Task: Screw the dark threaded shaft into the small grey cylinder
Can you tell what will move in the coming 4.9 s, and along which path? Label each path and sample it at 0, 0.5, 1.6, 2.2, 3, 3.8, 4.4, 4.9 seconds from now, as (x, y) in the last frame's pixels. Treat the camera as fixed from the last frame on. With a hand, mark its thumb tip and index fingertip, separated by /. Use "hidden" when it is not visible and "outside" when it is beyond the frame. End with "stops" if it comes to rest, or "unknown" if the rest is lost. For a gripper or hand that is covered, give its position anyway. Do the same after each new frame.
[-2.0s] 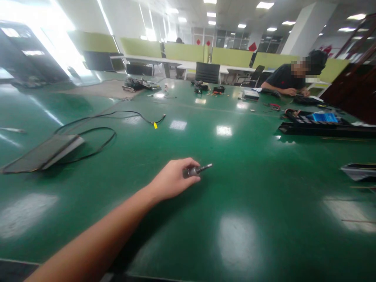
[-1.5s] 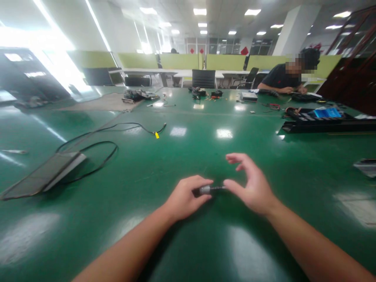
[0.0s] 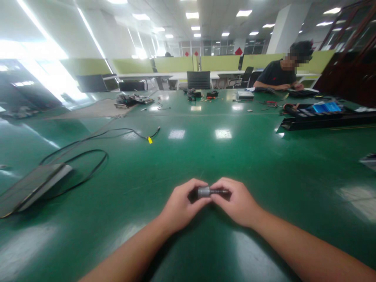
left hand: (209, 197)/(208, 189) (209, 198)/(207, 189) (208, 197)/(206, 187) (206, 197)/(205, 187) (205, 196)/(204, 186) (204, 195)/(203, 185) stops

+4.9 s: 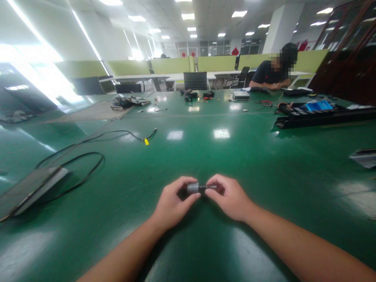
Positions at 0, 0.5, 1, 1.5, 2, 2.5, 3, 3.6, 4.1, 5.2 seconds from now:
small grey cylinder with dark threaded shaft: (196, 188) (195, 188) (193, 188) (193, 186) (192, 186) (192, 185) (192, 185) (192, 185) (191, 185) (184, 179)
left hand: (198, 193)/(197, 184) (198, 193)/(197, 183) (197, 193)/(197, 183) (197, 192)/(196, 182) (196, 190)/(196, 181) (196, 190)/(195, 181) (196, 190)/(195, 181) (196, 189)/(194, 180) (195, 189)/(194, 180) (188, 181)/(177, 186)
right hand: (208, 191)/(207, 189) (208, 191)/(207, 189) (209, 190)/(207, 188) (209, 189)/(208, 187) (210, 188)/(209, 187) (212, 187)/(210, 186) (211, 187)/(210, 185) (212, 186)/(210, 185) (212, 185)/(210, 184) (222, 165)/(220, 177)

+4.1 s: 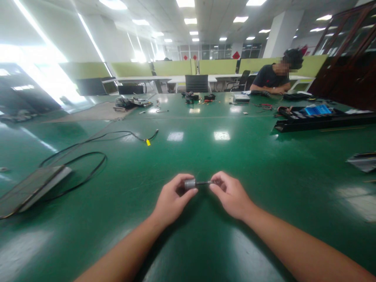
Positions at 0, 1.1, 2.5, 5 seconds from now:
small grey cylinder with dark threaded shaft: (193, 184) (186, 178) outside hidden
left hand: (195, 189)/(194, 180) (189, 181)/(178, 185) unknown
right hand: (212, 186)/(210, 185) (222, 166)/(220, 178) (204, 208)/(200, 200) (203, 215)/(197, 210)

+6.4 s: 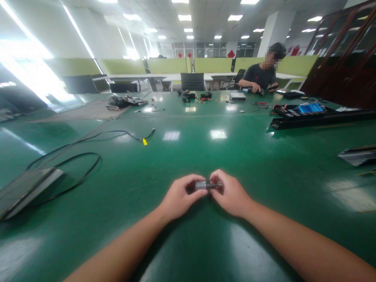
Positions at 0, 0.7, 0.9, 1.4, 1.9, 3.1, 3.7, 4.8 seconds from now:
small grey cylinder with dark threaded shaft: (203, 185) (203, 185) (203, 185) (203, 184) (203, 184) (202, 181) (201, 180) (198, 177)
left hand: (206, 190)/(206, 183) (206, 191)/(206, 183) (206, 190)/(206, 182) (205, 190)/(205, 181) (206, 189)/(205, 181) (204, 187)/(203, 177) (203, 185)/(202, 176) (201, 183)/(199, 173)
right hand: (213, 191)/(211, 184) (211, 189)/(207, 187) (210, 190)/(207, 188) (211, 189)/(208, 188) (211, 188)/(209, 188) (210, 185)/(209, 185) (211, 184)/(210, 184) (213, 180)/(212, 181)

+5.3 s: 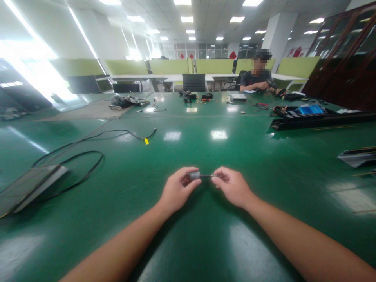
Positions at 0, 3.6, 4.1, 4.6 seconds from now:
small grey cylinder with dark threaded shaft: (197, 175) outside hidden hidden
right hand: (213, 179)/(212, 179) (206, 236)/(189, 219) (206, 238)/(190, 219) (207, 230)/(193, 212)

